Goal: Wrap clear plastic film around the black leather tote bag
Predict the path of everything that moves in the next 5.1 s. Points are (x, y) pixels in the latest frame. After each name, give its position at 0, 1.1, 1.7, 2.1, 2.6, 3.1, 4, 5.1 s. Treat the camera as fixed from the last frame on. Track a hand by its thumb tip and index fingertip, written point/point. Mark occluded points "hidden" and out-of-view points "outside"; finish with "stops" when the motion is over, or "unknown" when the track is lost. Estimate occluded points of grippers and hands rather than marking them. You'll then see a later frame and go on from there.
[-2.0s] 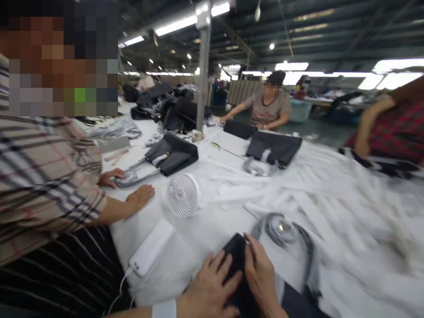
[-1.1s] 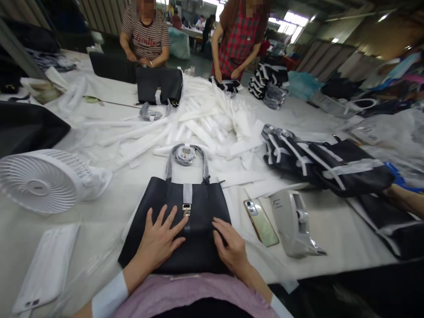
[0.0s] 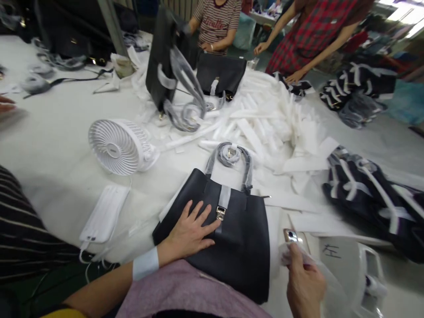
clear plastic film strip: (311, 267) (221, 233) (224, 242) (205, 227) (185, 211) (175, 210) (173, 206) (165, 207)
left hand: (215, 243)/(222, 220) (200, 215)/(201, 223) (189, 220)/(184, 223) (184, 211)/(178, 217) (176, 204)/(177, 208) (145, 216)/(151, 236) (152, 187)/(156, 194) (97, 169)/(106, 178)
right hand: (291, 244)/(288, 251) (230, 244)/(217, 230) (263, 252)/(264, 257) (226, 234)/(225, 233) (181, 214)/(178, 212) (181, 214)/(174, 205) stops

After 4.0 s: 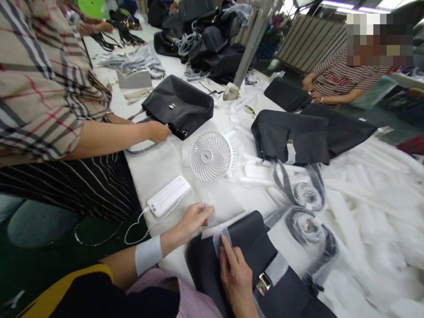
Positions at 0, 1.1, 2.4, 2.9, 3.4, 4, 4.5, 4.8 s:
clear plastic film strip: (221, 237) (216, 233) (222, 231) (259, 291) (262, 303) (247, 303) (253, 315) (249, 308)
left hand: (214, 205)/(211, 212) (188, 165)/(186, 174) (227, 214)/(237, 212) (244, 271)/(260, 259) (236, 274)/(258, 258) (228, 269)/(250, 259) stops

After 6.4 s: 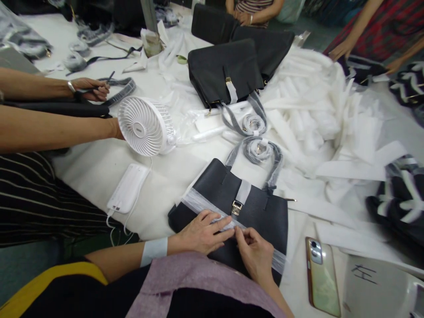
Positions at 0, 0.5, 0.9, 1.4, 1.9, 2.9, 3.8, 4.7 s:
clear plastic film strip: (229, 225) (229, 230) (218, 227) (218, 226) (218, 225) (227, 228) stops
piece of clear tape: hidden hidden hidden outside outside hidden (236, 231) (235, 229)
left hand: (222, 243)/(233, 230) (220, 242)/(234, 237) (218, 246)/(234, 242) (219, 247)/(235, 243) (219, 248)/(236, 243) (218, 242)/(234, 237) (217, 240)/(234, 237) (226, 244)/(238, 231)
right hand: (236, 227)/(238, 238) (243, 248)/(234, 237) outside outside outside unknown

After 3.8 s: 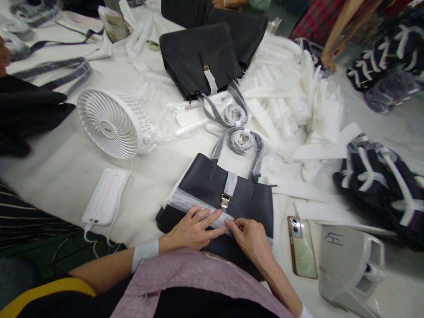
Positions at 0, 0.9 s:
left hand: (209, 234)/(226, 228) (219, 237)/(229, 222)

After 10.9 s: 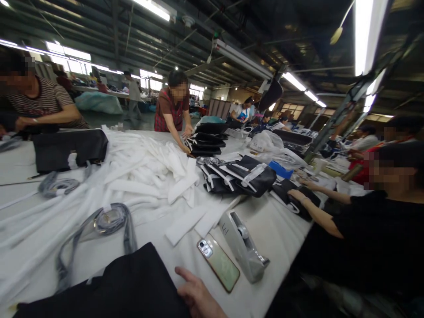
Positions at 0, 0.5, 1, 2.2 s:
black leather tote bag: (113, 296) outside (109, 297) outside
right hand: (178, 288)/(174, 269) (166, 260)/(163, 248) (153, 262)/(154, 242) (139, 290)/(154, 284)

